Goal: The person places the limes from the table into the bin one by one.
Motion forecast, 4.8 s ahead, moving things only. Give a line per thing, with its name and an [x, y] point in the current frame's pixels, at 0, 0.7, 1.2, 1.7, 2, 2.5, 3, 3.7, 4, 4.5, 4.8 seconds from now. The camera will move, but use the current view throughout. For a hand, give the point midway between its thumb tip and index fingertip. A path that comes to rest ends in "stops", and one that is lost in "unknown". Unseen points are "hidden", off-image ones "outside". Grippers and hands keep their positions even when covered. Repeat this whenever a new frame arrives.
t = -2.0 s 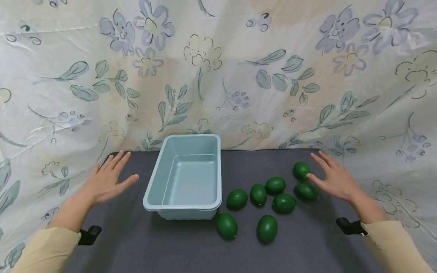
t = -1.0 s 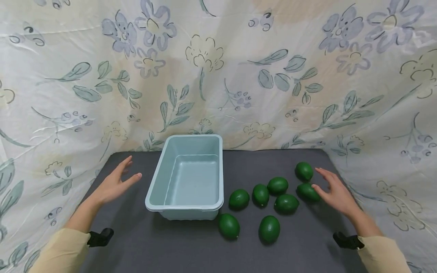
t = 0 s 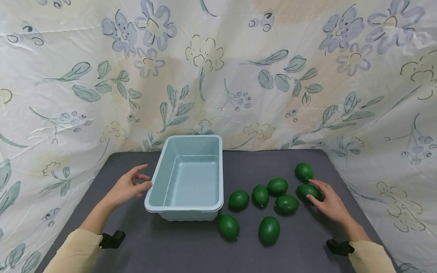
green lime: [308, 193] [308, 193] [308, 192] [307, 187] [302, 182] [292, 175] [282, 169] [262, 165] [252, 164] [238, 158] [228, 153]
right hand: [311, 189] [307, 190] [308, 189] [306, 184] [300, 179] [290, 173] [281, 167] [261, 164] [250, 161] [236, 156] [227, 151]

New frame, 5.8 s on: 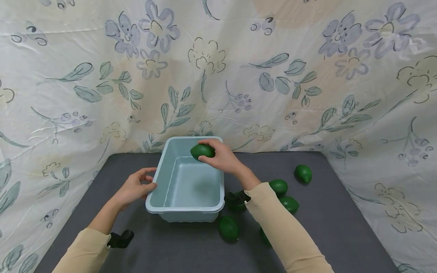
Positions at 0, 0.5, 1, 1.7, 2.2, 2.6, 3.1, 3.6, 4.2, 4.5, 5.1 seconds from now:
green lime: [202, 152] [194, 154] [192, 166] stops
right hand: [199, 151] [191, 153] [195, 150] [210, 151] [230, 156] [252, 162] [274, 176] [286, 190] [288, 201] [287, 203] [285, 204]

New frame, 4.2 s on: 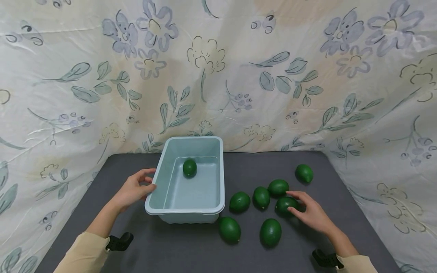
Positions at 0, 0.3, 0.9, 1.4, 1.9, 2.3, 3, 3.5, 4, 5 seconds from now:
green lime: [287, 206] [288, 206] [288, 206] [290, 202] [286, 194] [280, 187] [270, 177] [262, 169] [250, 162] [221, 156]
right hand: [289, 201] [288, 203] [286, 205] [287, 200] [284, 193] [278, 186] [268, 174] [260, 166] [248, 159] [219, 153]

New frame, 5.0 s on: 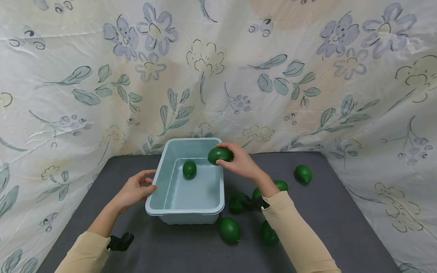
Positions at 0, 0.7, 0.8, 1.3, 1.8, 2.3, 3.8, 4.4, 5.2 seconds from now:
green lime: [220, 156] [204, 156] [202, 156] [195, 157] [195, 161] [197, 170] stops
right hand: [218, 154] [201, 154] [200, 154] [192, 156] [191, 153] [197, 151] [259, 163] [274, 172] [277, 185]

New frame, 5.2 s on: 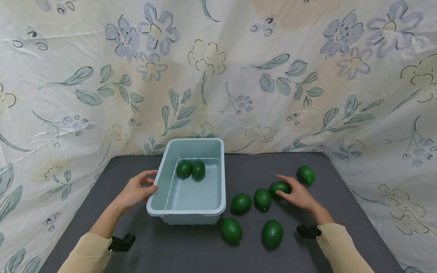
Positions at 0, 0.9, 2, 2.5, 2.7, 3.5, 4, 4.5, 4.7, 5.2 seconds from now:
green lime: [280, 190] [280, 189] [271, 173] [259, 165] [255, 162] [230, 157] [217, 156] [203, 157] [198, 158] [188, 160]
right hand: [279, 185] [279, 186] [270, 171] [259, 163] [254, 160] [229, 155] [216, 154] [202, 155] [197, 155] [187, 158]

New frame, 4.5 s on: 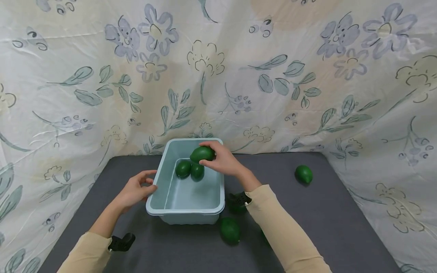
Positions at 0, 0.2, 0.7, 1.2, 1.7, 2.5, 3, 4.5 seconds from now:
green lime: [203, 155] [198, 156] [188, 158] [185, 159] [177, 198] stops
right hand: [201, 154] [196, 155] [186, 158] [184, 159] [186, 153] [211, 151] [233, 155] [261, 192]

